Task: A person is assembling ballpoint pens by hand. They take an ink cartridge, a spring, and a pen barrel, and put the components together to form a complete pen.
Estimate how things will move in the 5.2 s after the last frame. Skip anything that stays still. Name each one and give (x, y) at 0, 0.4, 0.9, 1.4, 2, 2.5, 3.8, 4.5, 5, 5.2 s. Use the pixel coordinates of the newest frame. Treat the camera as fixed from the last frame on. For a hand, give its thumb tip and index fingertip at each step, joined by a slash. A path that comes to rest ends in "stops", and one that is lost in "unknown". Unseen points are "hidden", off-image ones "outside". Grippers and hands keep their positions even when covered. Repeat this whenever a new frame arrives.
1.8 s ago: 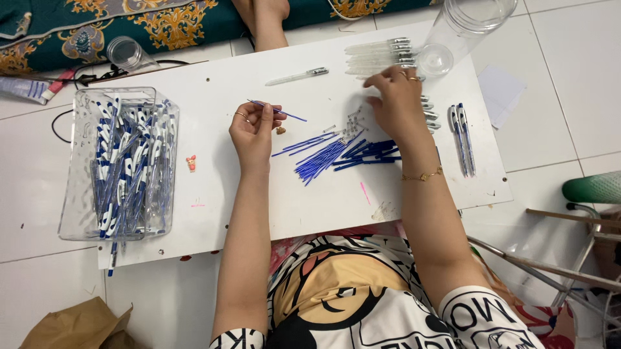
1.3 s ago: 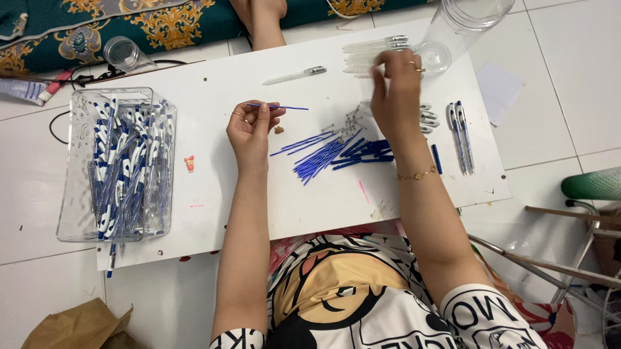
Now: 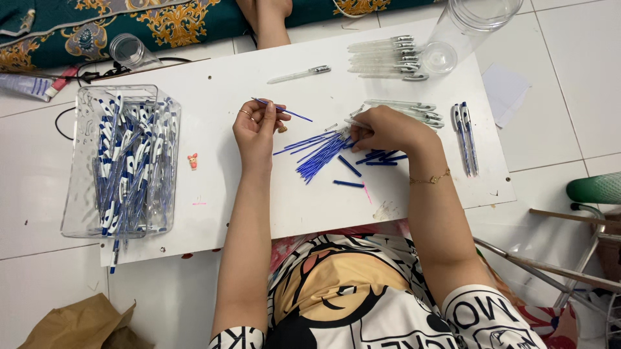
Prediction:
blue ink cartridge: (282, 110) (281, 109) (276, 106) (275, 105) (279, 105) (282, 105) (326, 112) (328, 115) (329, 109) (324, 112)
clear pen barrel with white clip: (357, 112) (348, 113) (340, 103) (338, 104) (338, 103) (335, 107) (385, 71) (371, 87) (334, 105) (325, 111)
blue pen end plug: hidden (340, 127) (316, 112) (315, 113) (315, 112) (310, 114) hidden (310, 129) (298, 131) (293, 132)
left hand: (272, 102)/(270, 104) (271, 103)/(269, 104) (263, 100)/(261, 102) (262, 100)/(259, 102) (268, 100)/(264, 100) (297, 106)/(297, 107) (311, 125)/(316, 133) (308, 122)/(314, 129) (297, 112)/(309, 112) (286, 108)/(300, 109)
right hand: (357, 149)/(356, 141) (332, 139)/(329, 135) (323, 112)/(314, 111) (321, 113)/(311, 113) (322, 111)/(312, 111) (316, 118)/(307, 113) (406, 50)/(383, 68) (381, 63)/(366, 84) (336, 92)/(328, 105) (324, 100)/(320, 111)

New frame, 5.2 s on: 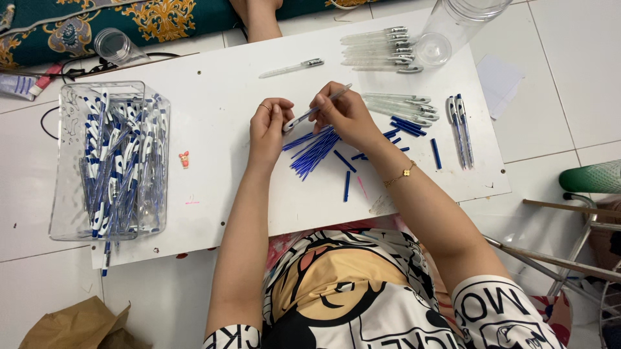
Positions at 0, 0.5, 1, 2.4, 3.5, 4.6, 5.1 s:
blue ink cartridge: (316, 109) (304, 116) (218, 79) hidden hidden hidden hidden
clear pen barrel with white clip: (317, 108) (304, 116) (218, 77) hidden hidden hidden hidden
blue ink cartridge: hidden hidden (303, 138) (303, 138) (295, 124) (297, 117) (291, 109)
small metal spring: hidden hidden hidden hidden (320, 98) (318, 108) (304, 97)
left hand: (278, 104)/(291, 105) (261, 99)/(280, 101) (217, 97)/(229, 98) (305, 139)/(301, 133) (299, 118)/(290, 120) (293, 115)/(293, 117) (282, 112)/(285, 113)
right hand: (316, 96)/(312, 108) (297, 112)/(298, 122) (355, 66)/(328, 78) (343, 111)/(339, 105) (324, 94)/(321, 93) (318, 109)/(318, 100) (368, 91)/(369, 82)

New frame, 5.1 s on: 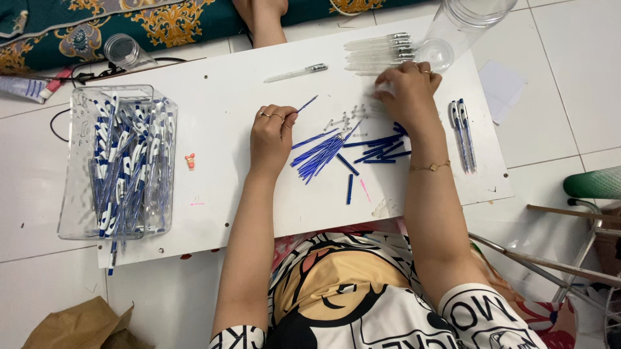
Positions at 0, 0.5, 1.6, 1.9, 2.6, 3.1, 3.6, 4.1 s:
blue ink cartridge: (301, 109) (304, 111) (308, 112) (312, 112) (316, 128) (274, 117) stops
clear pen barrel with white clip: hidden (402, 58) (361, 82) (357, 84) (327, 99) (249, 79) (243, 83) (238, 85)
left hand: (292, 113)/(294, 113) (295, 114)/(297, 115) (298, 115)/(299, 117) (299, 116)/(301, 118) (316, 132)/(316, 128) (269, 102)/(271, 105) stops
right hand: (376, 93)/(377, 84) (397, 57)/(394, 59) (388, 63)/(381, 69) (384, 64)/(375, 69) (340, 84)/(338, 84) (356, 98)/(353, 94) (343, 168)/(353, 156) (347, 166)/(351, 159)

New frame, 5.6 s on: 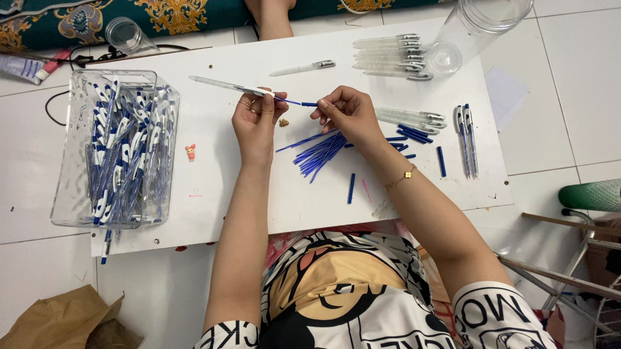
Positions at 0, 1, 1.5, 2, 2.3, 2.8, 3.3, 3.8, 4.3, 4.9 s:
blue pen end plug: (313, 105) (315, 105) (310, 106) (314, 111) (317, 113) (314, 107) (316, 115) (318, 116) (180, 88) hidden
blue ink cartridge: (279, 99) (284, 98) (280, 100) (274, 104) (276, 105) (265, 101) (275, 100) (277, 100) (153, 116) hidden
clear pen barrel with white clip: (231, 86) (237, 89) (252, 92) (272, 103) (275, 104) (263, 101) (275, 100) (277, 100) (153, 116) hidden
left hand: (269, 92)/(268, 91) (275, 95)/(273, 95) (292, 99)/(288, 97) (313, 109)/(308, 105) (317, 112)/(310, 110) (306, 102)/(302, 101) (318, 112)/(313, 110) (320, 113)/(315, 111) (173, 95)/(178, 100) (269, 106)/(266, 96)
right hand: (318, 101)/(319, 106) (320, 100)/(322, 107) (319, 103)/(318, 110) (316, 108)/(316, 115) (313, 118)/(314, 118) (322, 109)/(321, 104) (318, 117)/(319, 113) (318, 118)/(320, 113) (340, 84)/(334, 107) (339, 121)/(336, 110)

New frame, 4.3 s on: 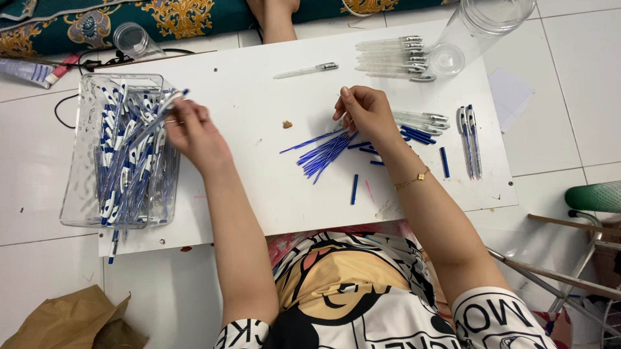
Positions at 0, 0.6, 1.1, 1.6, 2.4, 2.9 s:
blue ink cartridge: (318, 139) (318, 139) (317, 137) (311, 118) (313, 121) (313, 123)
left hand: (177, 98)/(182, 104) (271, 108)/(267, 99) (311, 139)/(309, 137) (300, 117)/(296, 124) (303, 121)/(297, 126) (309, 122)/(305, 126)
right hand: (340, 87)/(335, 109) (339, 123)/(336, 112) (339, 128)/(340, 126) (347, 108)/(347, 109) (342, 113)/(340, 113) (337, 114)/(334, 100)

